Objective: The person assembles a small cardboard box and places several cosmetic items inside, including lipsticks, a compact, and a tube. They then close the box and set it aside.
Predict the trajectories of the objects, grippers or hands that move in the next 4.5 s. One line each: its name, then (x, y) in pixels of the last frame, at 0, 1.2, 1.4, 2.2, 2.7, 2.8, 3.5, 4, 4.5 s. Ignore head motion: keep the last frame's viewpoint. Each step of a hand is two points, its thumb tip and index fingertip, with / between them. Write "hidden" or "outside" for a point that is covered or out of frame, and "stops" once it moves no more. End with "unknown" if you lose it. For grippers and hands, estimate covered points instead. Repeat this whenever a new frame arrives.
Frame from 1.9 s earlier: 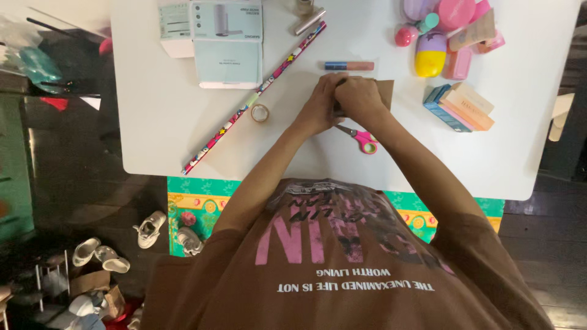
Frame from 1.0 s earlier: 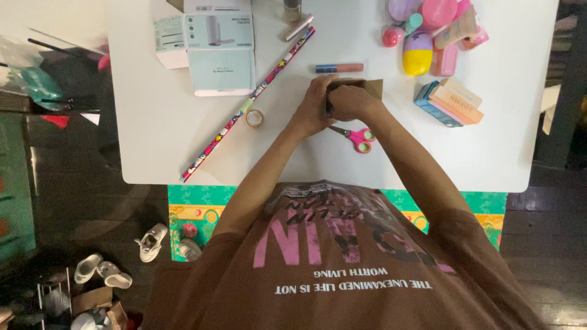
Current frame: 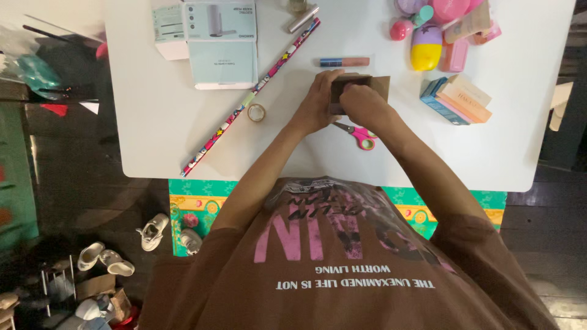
small brown cardboard box: (354, 93) (364, 78) (364, 78) (364, 78) (364, 78) (364, 78) (362, 92) (362, 101) (358, 97)
silver lipstick tube: (304, 18) (304, 18) (304, 18) (309, 37) (336, 60) (352, 79) (356, 100) (355, 109) (351, 111)
small lilac tube: hidden (354, 96) (354, 96) (347, 117) (353, 102) (351, 107) hidden hidden hidden
left hand: (341, 119)/(340, 73) (325, 75)/(317, 37) (281, 60)/(317, 37) (301, 51)/(297, 43) (328, 77)/(323, 67) (337, 94)/(336, 82) (340, 110)/(345, 93) (340, 115)/(344, 101) (340, 122)/(343, 103)
right hand: (352, 107)/(352, 107) (373, 91)/(414, 42) (444, 79)/(422, 41) (344, 124)/(345, 115) (341, 114)/(346, 97) (349, 112)/(361, 81) (372, 101)/(372, 95) (373, 110)/(371, 103) (361, 111)/(359, 105)

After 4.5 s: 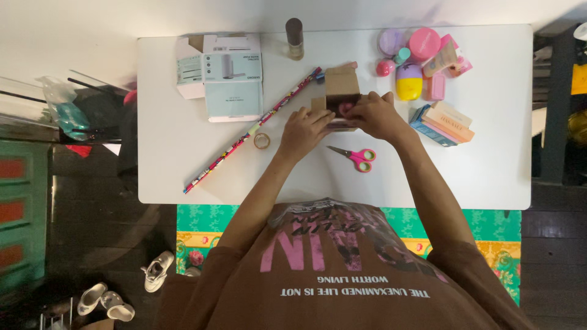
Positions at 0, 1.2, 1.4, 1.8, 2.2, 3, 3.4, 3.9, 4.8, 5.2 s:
small teal bottle: (402, 56) (402, 56) (402, 56) (402, 56) (402, 56) (356, 83) (329, 100) stops
round pink lip balm: (385, 68) (385, 68) (385, 68) (385, 68) (385, 68) (385, 68) (385, 68) (385, 68) (377, 71) (345, 96)
left hand: (331, 133)/(333, 116) (331, 116)/(323, 103) (334, 115)/(324, 99) (325, 110)/(318, 96) (328, 114)/(318, 97) (324, 110)/(313, 97) stops
right hand: (351, 123)/(349, 119) (356, 116)/(368, 101) (357, 117)/(357, 100) (355, 113)/(372, 88) (354, 113)/(363, 94) (358, 88)/(372, 74) (327, 102)/(332, 98) (328, 104)/(335, 101) (385, 73)/(377, 59) (347, 109)/(346, 86)

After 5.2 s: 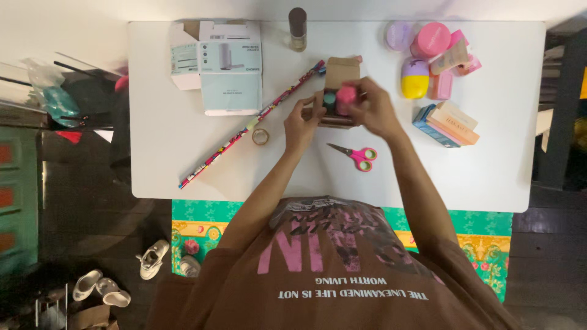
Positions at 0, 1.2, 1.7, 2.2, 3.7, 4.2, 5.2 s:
lip gloss with blue cap: (341, 62) (341, 62) (341, 62) (341, 62) (341, 62) (341, 62) (324, 77)
round pink lip balm: (347, 95) (331, 109) stops
rectangular pink bottle: (443, 84) (446, 78) (451, 83) (376, 101) (387, 92) stops
left hand: (324, 109)/(314, 98) (315, 107)/(307, 94) (314, 109)/(309, 97) (313, 107)/(308, 97) (334, 128)/(328, 101) (332, 127)/(335, 103) (306, 108)/(306, 93)
right hand: (347, 108)/(348, 84) (453, 74)/(459, 72) (450, 82)/(457, 91) (386, 109)/(381, 96) (355, 124)/(362, 102) (350, 124)/(351, 104) (354, 64)/(352, 60)

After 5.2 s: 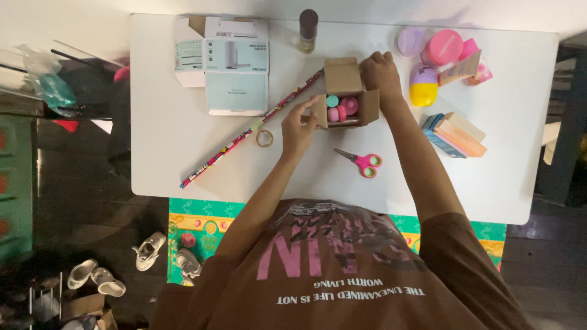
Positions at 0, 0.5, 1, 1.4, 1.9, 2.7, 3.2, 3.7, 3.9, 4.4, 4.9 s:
small brown cardboard box: (344, 104) (343, 102) (348, 104) (350, 103) (350, 105) (346, 108) (351, 110) (353, 113) (352, 109) stops
lip gloss with blue cap: (345, 90) (340, 103) (374, 79) (379, 82) (333, 57) stops
left hand: (315, 113)/(316, 97) (316, 111)/(318, 89) (322, 107)/(327, 86) (323, 108)/(327, 89) (325, 107)/(311, 84) (320, 107)/(319, 113) (322, 110)/(322, 113) (323, 117)/(320, 115) (322, 110)/(319, 107) (342, 127)/(345, 103) (342, 110)/(328, 58)
right hand: (365, 69)/(363, 65) (348, 115)/(351, 104) (374, 101)/(379, 93) (380, 93)/(384, 96) (375, 107)/(378, 100) (379, 103)/(375, 115) (383, 110)/(380, 121) (384, 120)/(378, 128) (383, 112)/(379, 117) (356, 122)/(362, 101) (365, 113)/(384, 60)

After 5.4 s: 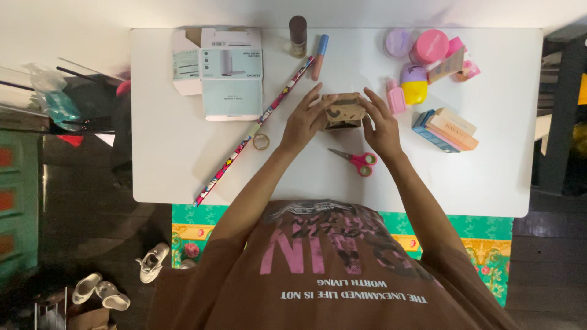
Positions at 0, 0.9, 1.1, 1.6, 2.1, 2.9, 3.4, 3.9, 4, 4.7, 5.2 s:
small brown cardboard box: (343, 110) (341, 115) (340, 117) (345, 112) (343, 105) (353, 37) stops
bunch of peach and purple cosmetic cartons: (453, 129) (453, 129) (453, 129) (453, 129) (453, 129) (453, 129) (417, 130) (346, 74) (346, 71) (353, 19) (360, 23)
blue soap box: (431, 133) (431, 133) (431, 133) (431, 133) (431, 133) (410, 129) (398, 127) (335, 79) (336, 75) (349, 58) (349, 58)
left hand: (324, 118)/(332, 95) (336, 136)/(348, 125) (336, 142)/(346, 129) (331, 135)/(330, 117) (331, 127)/(333, 98) (330, 96)/(317, 68) (315, 121)/(317, 113) (313, 119)/(315, 111) (310, 121)/(311, 112) (302, 111)/(305, 103) (304, 111)/(306, 103)
right hand: (364, 118)/(359, 97) (354, 133)/(353, 125) (351, 139)/(356, 132) (331, 136)/(333, 119) (347, 129)/(344, 99) (398, 110)/(415, 72) (412, 147)/(423, 112) (352, 86)/(348, 58) (354, 77)/(350, 51) (363, 39)/outside (359, 40)/(360, 29)

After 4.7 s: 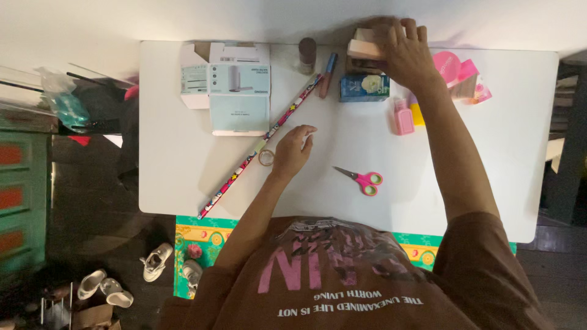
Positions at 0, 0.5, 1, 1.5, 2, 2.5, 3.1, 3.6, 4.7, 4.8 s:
white and pale blue product carton: (235, 90) (235, 90) (235, 90) (235, 90) (235, 90) (235, 90) (213, 88) (303, 117) (345, 137) (343, 134)
left hand: (312, 137)/(314, 129) (313, 137)/(316, 129) (312, 137)/(315, 129) (324, 145)/(326, 134) (347, 145)/(339, 110) (269, 93)/(212, 65) (225, 107)/(216, 83) (254, 141)/(257, 113) (330, 173)/(326, 129) (336, 171)/(328, 130)
right hand: (377, 67)/(385, 25) (372, 70)/(374, 60) (356, 102)/(358, 90) (364, 99)/(369, 87) (401, 131)/(412, 111) (385, 131)/(404, 114) (390, 133)/(407, 115) (366, 117)/(375, 95) (341, 154)/(383, 130) (340, 156)/(379, 141)

